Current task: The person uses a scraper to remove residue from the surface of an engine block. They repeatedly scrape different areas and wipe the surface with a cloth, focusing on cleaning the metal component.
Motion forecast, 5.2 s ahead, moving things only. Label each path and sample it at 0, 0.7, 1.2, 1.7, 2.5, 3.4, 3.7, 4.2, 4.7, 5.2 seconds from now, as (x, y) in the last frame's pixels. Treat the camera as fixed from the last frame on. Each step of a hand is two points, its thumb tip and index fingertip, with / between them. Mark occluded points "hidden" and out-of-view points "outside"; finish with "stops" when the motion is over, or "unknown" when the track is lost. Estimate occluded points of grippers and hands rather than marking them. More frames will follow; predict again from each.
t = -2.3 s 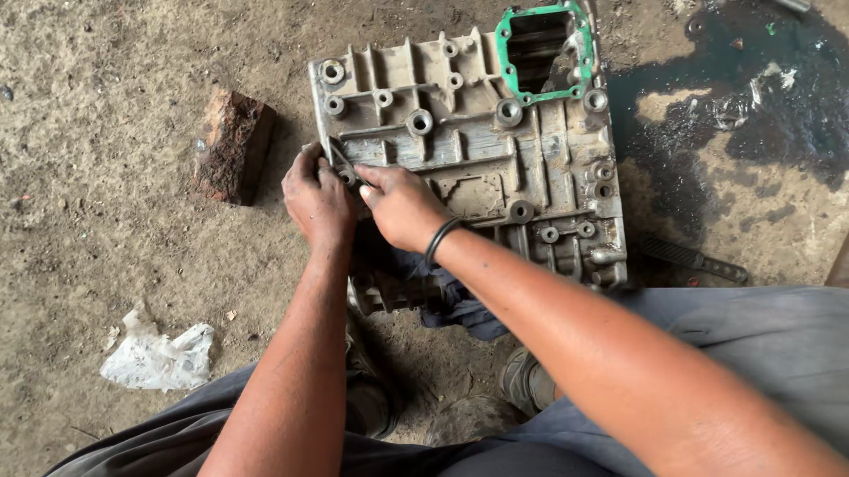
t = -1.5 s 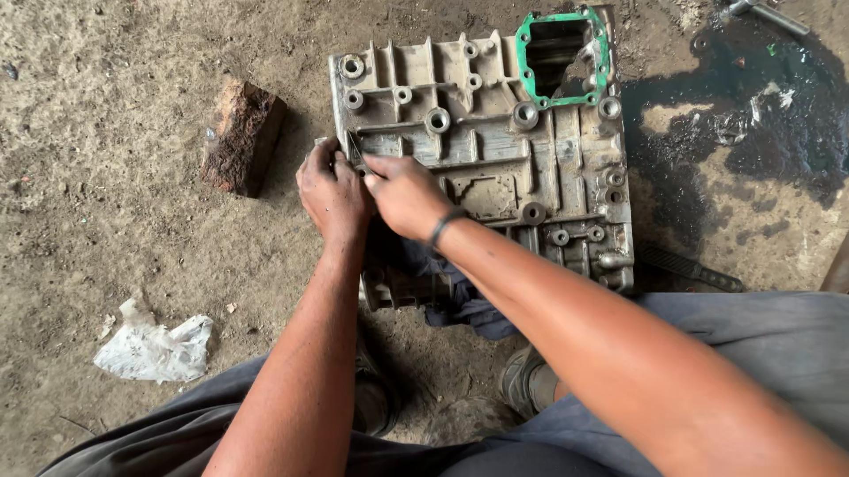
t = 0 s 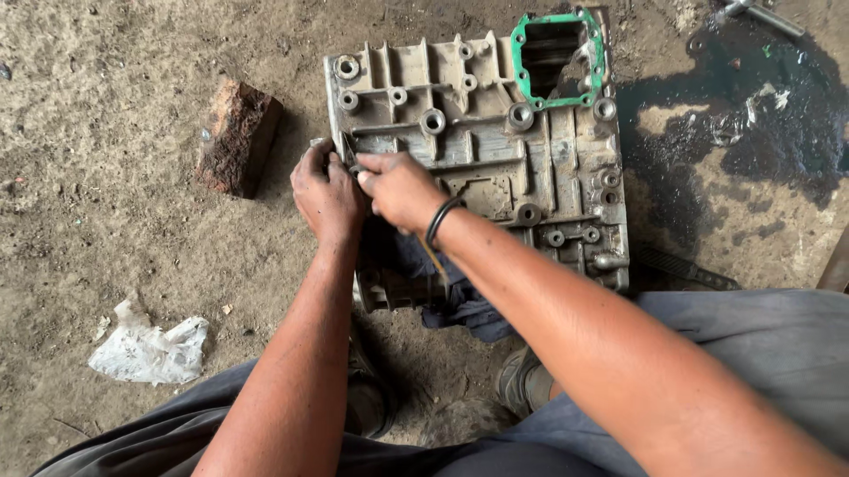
flat yellow-orange metal scraper blade: (395, 212) (402, 204) (401, 187) (467, 128) (477, 124) (429, 120) (411, 72) (416, 74) (414, 63) (379, 72)
left hand: (333, 156)/(331, 146) (332, 157)/(331, 143) (330, 154)/(331, 144) (333, 154)/(332, 142) (331, 156)/(328, 147) (374, 160)/(371, 141) (358, 163)/(360, 139) (347, 150)/(342, 143) (353, 155)/(346, 145) (331, 159)/(319, 149)
right hand: (361, 179)/(358, 157) (365, 155)/(358, 124) (354, 154)/(343, 124) (433, 147)/(398, 139) (416, 146)/(408, 141) (387, 153)/(392, 135) outside (404, 133)/(403, 119) (370, 130)/(383, 130) (362, 124)/(368, 111)

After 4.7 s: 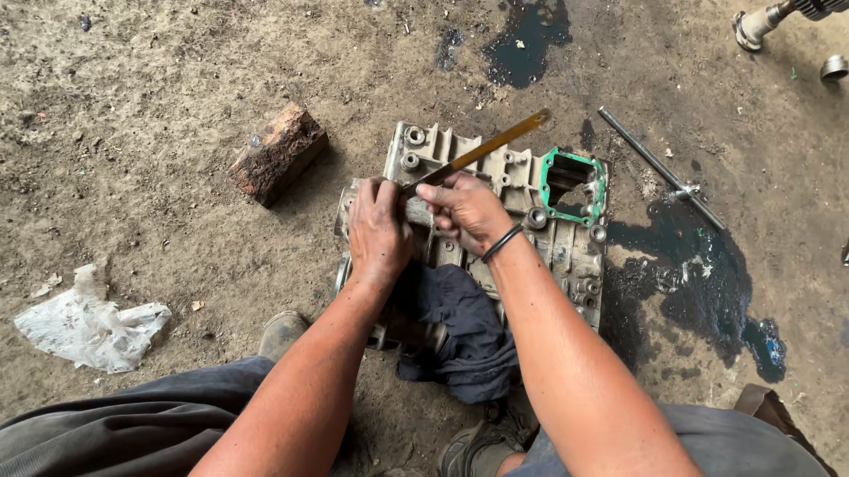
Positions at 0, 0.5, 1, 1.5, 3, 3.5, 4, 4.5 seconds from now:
flat yellow-orange metal scraper blade: (475, 154) (440, 149) (425, 154) (422, 169) (422, 152) (417, 165) (425, 150) (438, 145)
left hand: (399, 202)/(397, 193) (375, 199)/(366, 188) (373, 200)/(368, 194) (376, 196)/(371, 194) (374, 196)/(370, 192) stops
right hand: (423, 189)/(429, 192) (412, 182)/(418, 174) (412, 185)/(421, 187) (413, 183)/(420, 191) (406, 185)/(424, 187) (409, 182)/(415, 186) (404, 197)/(406, 183) (404, 200)/(410, 184)

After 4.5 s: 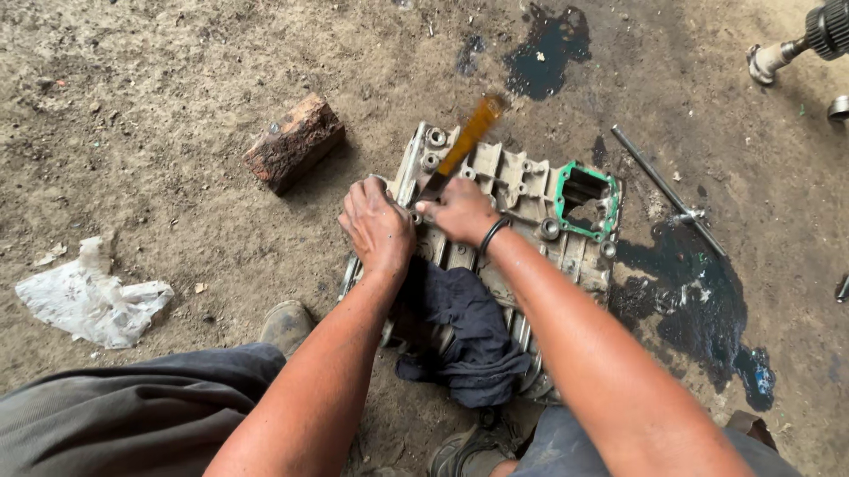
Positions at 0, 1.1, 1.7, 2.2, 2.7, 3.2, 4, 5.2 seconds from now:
flat yellow-orange metal scraper blade: (458, 151) (461, 145) (445, 157) (448, 201) (467, 185) (443, 202) (451, 204) (449, 169)
left hand: (387, 199)/(381, 189) (383, 200)/(377, 194) (383, 197)/(376, 193) (378, 206)/(373, 192) (380, 206)/(373, 193) (380, 206)/(374, 193) (379, 198)/(371, 190) (438, 193)/(434, 181)
right hand: (419, 203)/(425, 187) (422, 205)/(435, 204) (422, 202)/(429, 207) (429, 208)/(440, 213) (439, 215)/(446, 217) (430, 209)/(436, 212) (435, 215)/(440, 216) (437, 207)/(437, 214)

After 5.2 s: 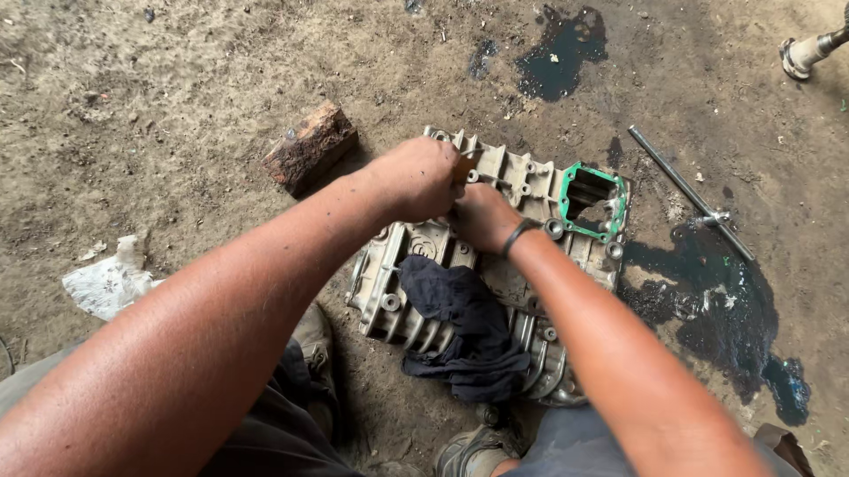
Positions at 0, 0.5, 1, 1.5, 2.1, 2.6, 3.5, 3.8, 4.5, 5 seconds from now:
flat yellow-orange metal scraper blade: (460, 172) (465, 188) (461, 190) (453, 170) (456, 178) (432, 203) (419, 177) (426, 195) (442, 205) (405, 160)
left hand: (446, 195)/(444, 183) (445, 208)/(444, 199) (440, 206)/(446, 195) (438, 193)/(436, 188) (444, 202)/(442, 193) (451, 210)/(443, 209) (456, 214)/(439, 221) (447, 215)/(429, 222) (459, 219)/(441, 224) (443, 213)/(433, 223)
right hand: (450, 209)/(451, 215) (447, 218)/(439, 217) (439, 215)/(433, 212) (447, 219)/(447, 216) (448, 223)/(446, 216) (466, 244)/(475, 226) (479, 263)/(474, 235) (474, 258)/(475, 235) (480, 257)/(472, 230) (478, 255)/(468, 234)

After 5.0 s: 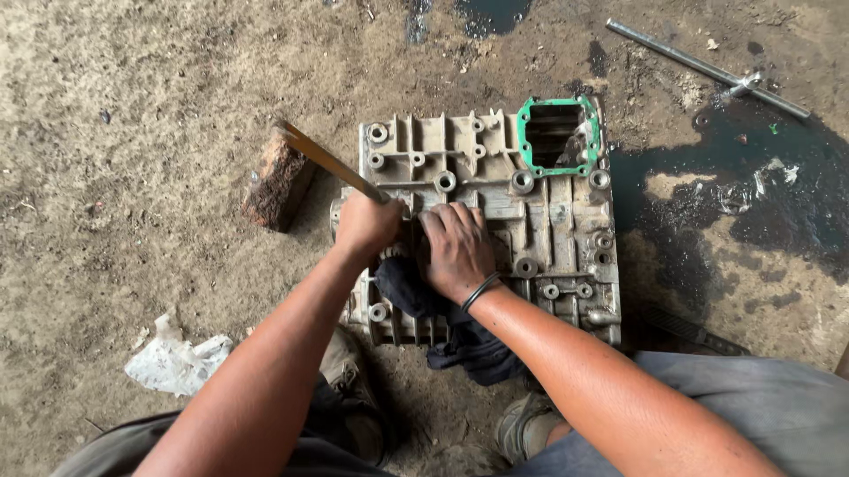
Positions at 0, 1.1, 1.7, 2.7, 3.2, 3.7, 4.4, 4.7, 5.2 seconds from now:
flat yellow-orange metal scraper blade: (338, 168) (400, 207) (387, 201) (380, 182) (372, 179) (388, 190) (387, 200) (390, 190) (369, 182)
left hand: (396, 204)/(392, 215) (401, 213)/(397, 214) (396, 205)/(388, 215) (398, 205)/(394, 209) (391, 206)/(382, 211) (384, 211)/(376, 216) (393, 205)/(383, 213) (382, 212)/(375, 215) (375, 210)/(364, 210)

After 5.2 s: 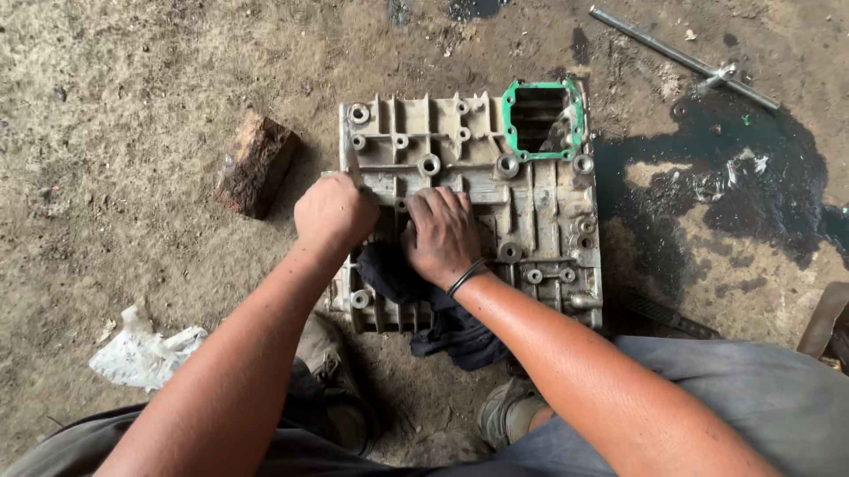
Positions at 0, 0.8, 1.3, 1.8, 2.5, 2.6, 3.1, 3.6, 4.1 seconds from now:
flat yellow-orange metal scraper blade: (354, 170) (356, 175) (316, 159) (298, 155) (316, 157) (345, 170) (320, 157) (287, 153) (325, 210)
left hand: (361, 198)/(350, 199) (365, 192)/(352, 199) (367, 171)/(353, 190) (350, 183)/(340, 199) (367, 188)/(359, 187) (377, 192)/(369, 189) (368, 189)/(359, 188) (346, 193)/(339, 195) (341, 223)/(338, 220)

